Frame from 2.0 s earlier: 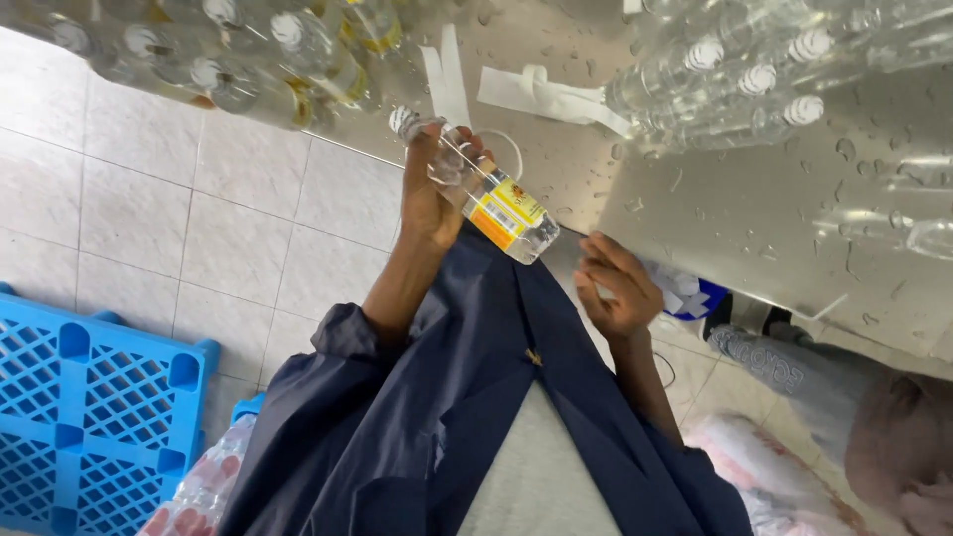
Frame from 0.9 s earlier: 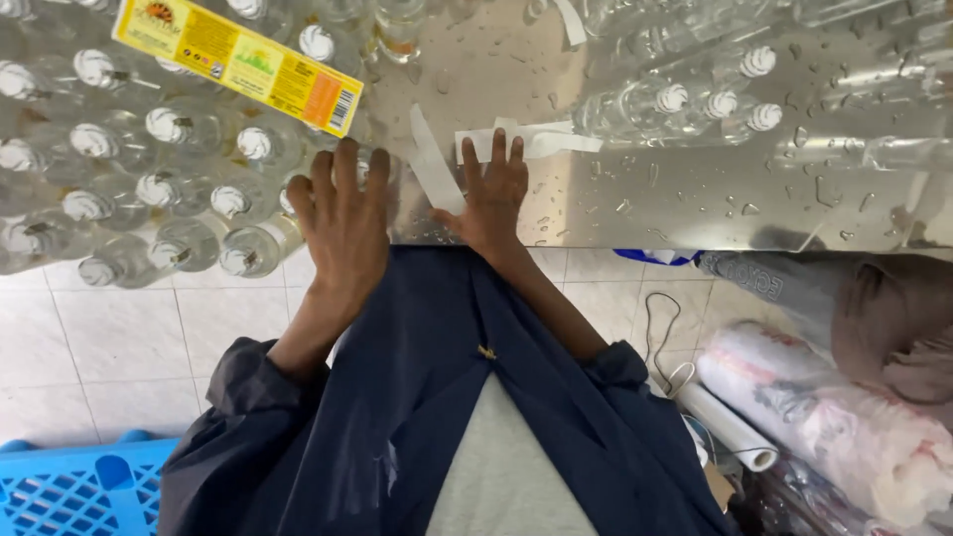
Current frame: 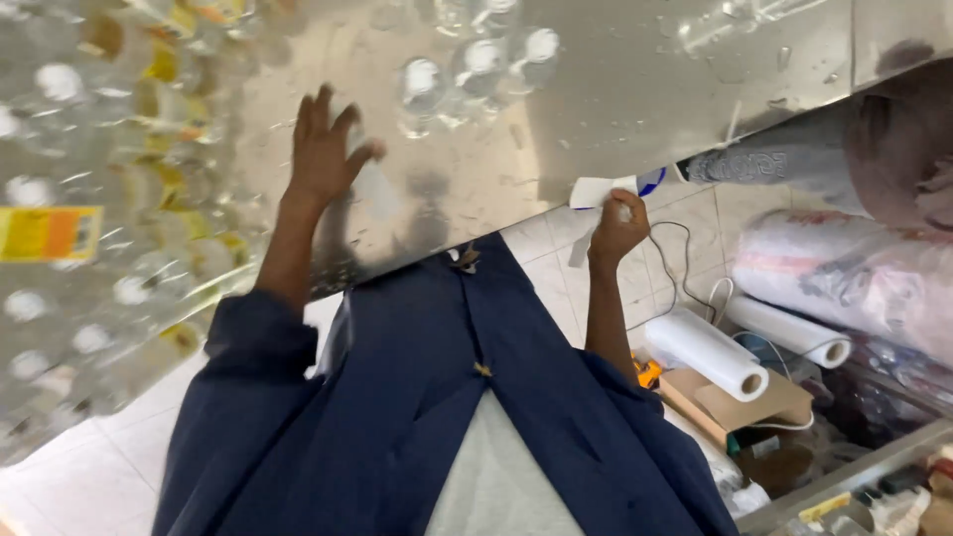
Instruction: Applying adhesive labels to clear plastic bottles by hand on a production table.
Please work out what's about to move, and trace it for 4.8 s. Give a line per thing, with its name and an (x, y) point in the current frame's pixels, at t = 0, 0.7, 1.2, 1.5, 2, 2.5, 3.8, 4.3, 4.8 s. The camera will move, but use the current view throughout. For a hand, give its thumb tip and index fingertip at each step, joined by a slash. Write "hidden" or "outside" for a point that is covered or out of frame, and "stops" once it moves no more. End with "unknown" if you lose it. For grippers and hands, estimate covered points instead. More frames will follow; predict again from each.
white backing paper strip: (374, 182) (635, 222) hidden hidden hidden hidden hidden hidden hidden
stack of yellow labels: (45, 234) (45, 234) (45, 234) (45, 234) (45, 234) (45, 234) outside (8, 378) (8, 378)
yellow label with white back: hidden hidden hidden hidden hidden hidden (104, 294) (169, 289) (356, 342)
clear bottle with white cap: (421, 89) (421, 89) (421, 89) (421, 89) (410, 112) (313, 196) (326, 180) stops
clear bottle with white cap: (530, 60) (530, 60) (530, 60) (530, 60) (503, 111) (367, 233) (407, 181) stops
left hand: (377, 147)/(356, 112) (640, 191)/(635, 189) (628, 186)/(622, 177) (654, 265)/(655, 256) (438, 128)/(381, 86) (330, 229)/(292, 194) (46, 381)/(8, 367) (89, 403)/(21, 387) (337, 326)/(333, 305)
right hand: (614, 204)/(613, 191) (677, 160)/(668, 158) (711, 234)/(700, 230) (689, 175)/(680, 189) (487, 141)/(495, 91) (341, 253)/(387, 195) (188, 308)/(210, 304) (263, 305)/(268, 300) (369, 326)/(364, 281)

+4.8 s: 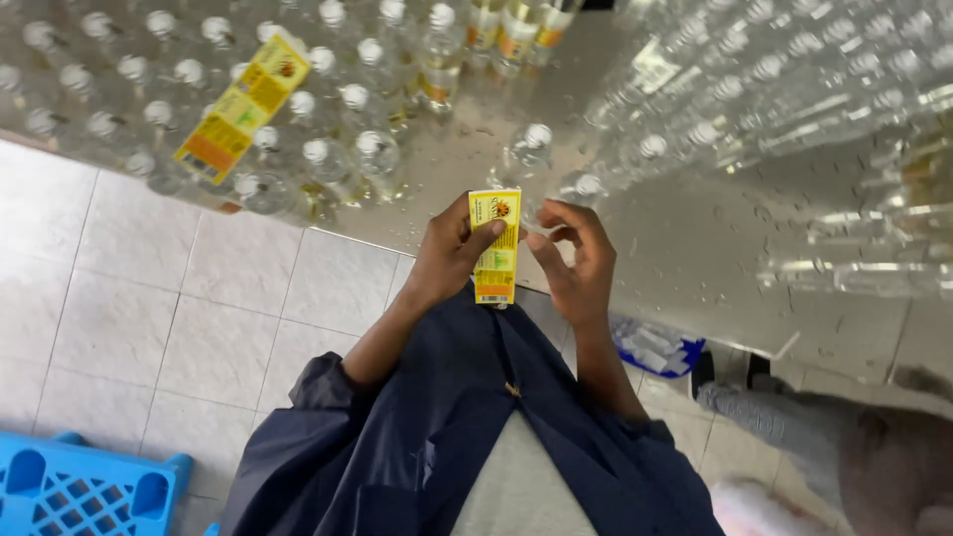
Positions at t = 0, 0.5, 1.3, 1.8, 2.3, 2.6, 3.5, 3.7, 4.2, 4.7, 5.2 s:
yellow label with white back: (494, 247) (630, 256) (534, 242) (488, 217) (492, 201) (484, 191) (463, 216) (453, 210) (467, 195) (495, 183) (516, 190)
left hand: (499, 223)/(500, 212) (568, 298)/(564, 244) (543, 254)/(540, 236) (499, 225)/(500, 218) (505, 212)/(511, 212) (491, 199)/(487, 187) (491, 236)/(485, 228) (471, 226)/(458, 213) (518, 245)/(517, 233) stops
right hand: (528, 234)/(546, 204) (582, 269)/(589, 273) (533, 255)/(559, 228) (501, 232)/(515, 211) (515, 220)/(516, 212) (508, 224)/(516, 208) (521, 249)/(522, 240) (530, 256)/(531, 244) (532, 244)/(557, 216) (535, 251)/(538, 237) (531, 234)/(528, 235)

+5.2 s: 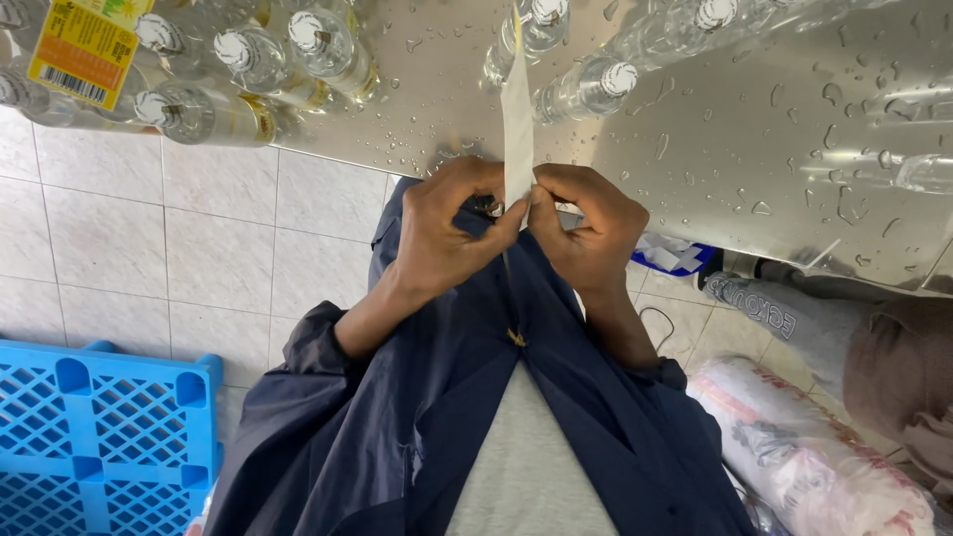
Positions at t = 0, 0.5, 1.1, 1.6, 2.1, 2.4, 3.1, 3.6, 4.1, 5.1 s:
yellow label with white back: (517, 119) (558, 150) (486, 165) (491, 171) (519, 119) (538, 112) (508, 144) (508, 129) (537, 138) (542, 137)
narrow white backing strip: hidden hidden (545, 183) (688, 83) (515, 250) (527, 242) (482, 265) (488, 256) (480, 261) (511, 260)
left hand: (527, 200)/(518, 175) (477, 216)/(487, 173) (458, 226)/(474, 216) (475, 228)/(487, 215) (506, 181)/(511, 170) (524, 203)/(522, 192) (441, 223)/(452, 216) (454, 225)/(452, 207) (434, 215)/(448, 205) (473, 250)/(470, 218)
right hand: (536, 181)/(532, 182) (564, 160)/(560, 163) (540, 239)/(559, 149) (694, 79)/(686, 65) (536, 214)/(523, 219) (545, 202)/(537, 201) (467, 223)/(475, 230) (474, 209)/(482, 222) (468, 223)/(474, 223) (501, 222)/(508, 215)

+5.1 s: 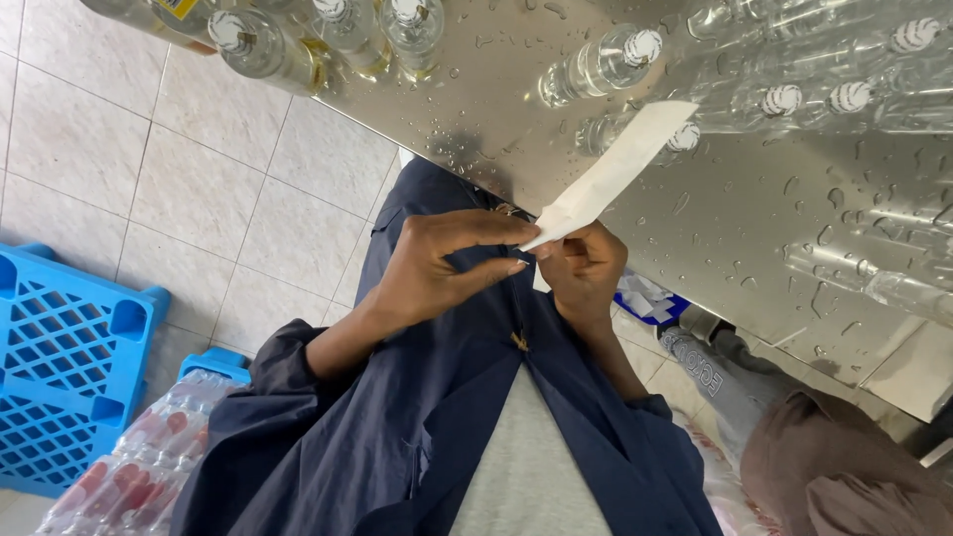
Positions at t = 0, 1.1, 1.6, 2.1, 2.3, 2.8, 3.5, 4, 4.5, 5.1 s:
yellow label with white back: (610, 174) (625, 190) (607, 220) (555, 217) (584, 245) (592, 284) (555, 174) (550, 159) (570, 165) (529, 165)
narrow white backing strip: (539, 278) hidden hidden hidden hidden hidden hidden hidden (588, 154) (588, 154)
curled white backing strip: hidden hidden hidden (491, 157) (515, 151) (522, 82) stops
left hand: (524, 264)/(532, 234) (518, 256)/(526, 242) (506, 236)/(517, 235) (459, 90)/(465, 91) (499, 76)/(506, 82) (497, 95)/(513, 80) (543, 153)/(550, 130) (526, 134)/(531, 122) (555, 209)/(553, 190) (557, 205)/(553, 199)
right hand: (541, 241)/(546, 235) (535, 253)/(542, 243) (519, 264)/(533, 254) (597, 302)/(602, 306) (620, 321)/(619, 323) (605, 295)/(610, 302) (544, 258)/(550, 263) (642, 196)/(645, 192) (575, 193)/(579, 185) (556, 213)/(562, 190)

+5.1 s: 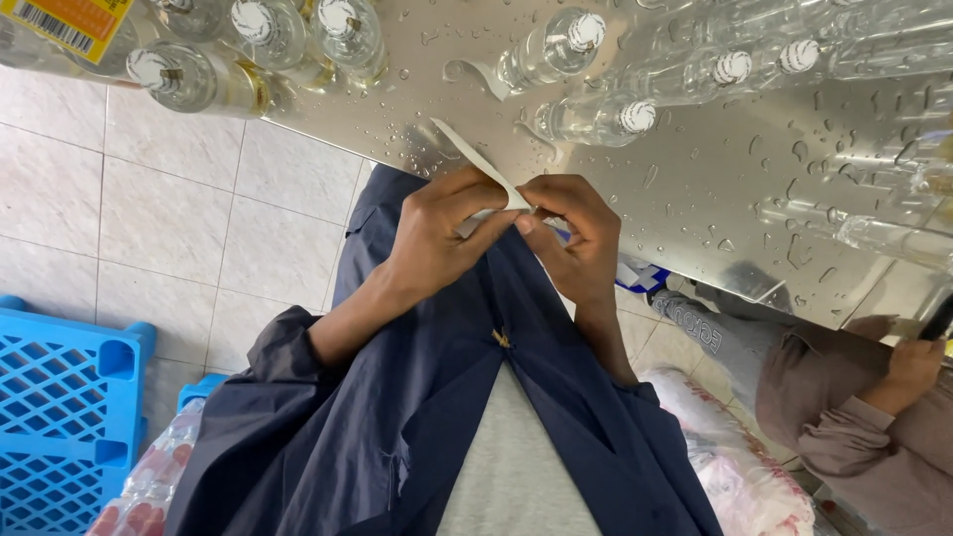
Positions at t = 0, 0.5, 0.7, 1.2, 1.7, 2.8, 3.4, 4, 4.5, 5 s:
yellow label with white back: (485, 170) (505, 166) (480, 175) (509, 226) (451, 204) (548, 210) (462, 212) (311, 252) (334, 259) (362, 268)
small white backing scrap: hidden hidden hidden (558, 201) (740, 142) (722, 138) stops
left hand: (518, 207)/(515, 202) (510, 223)/(516, 215) (508, 229)/(513, 220) (485, 252)/(479, 248) (433, 233)/(418, 238) (527, 202)/(519, 193) (434, 196)/(437, 197) (286, 243)/(284, 226) unknown
right hand: (519, 214)/(523, 190) (521, 220)/(520, 207) (520, 216)/(513, 214) (590, 184)/(587, 194) (778, 163)/(785, 162) (564, 230)/(594, 177) (555, 139)/(610, 112) outside outside outside

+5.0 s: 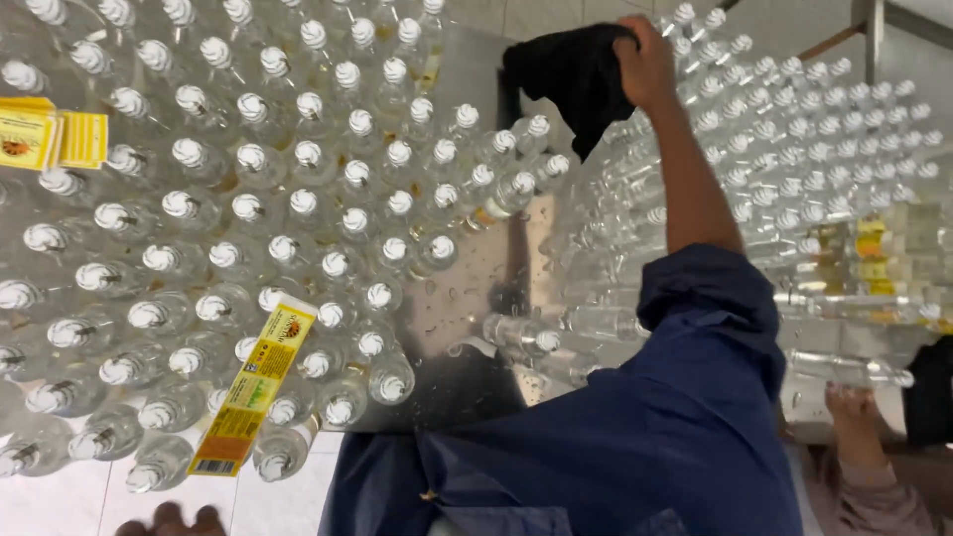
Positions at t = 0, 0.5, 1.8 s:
yellow label with white back: outside outside (483, 515)
black cloth: (576, 77) (633, 532) (486, 433)
left hand: outside/(185, 532) outside (476, 495)/(482, 485)
right hand: (620, 40)/(617, 25) (722, 514)/(673, 471) (542, 380)/(580, 352)

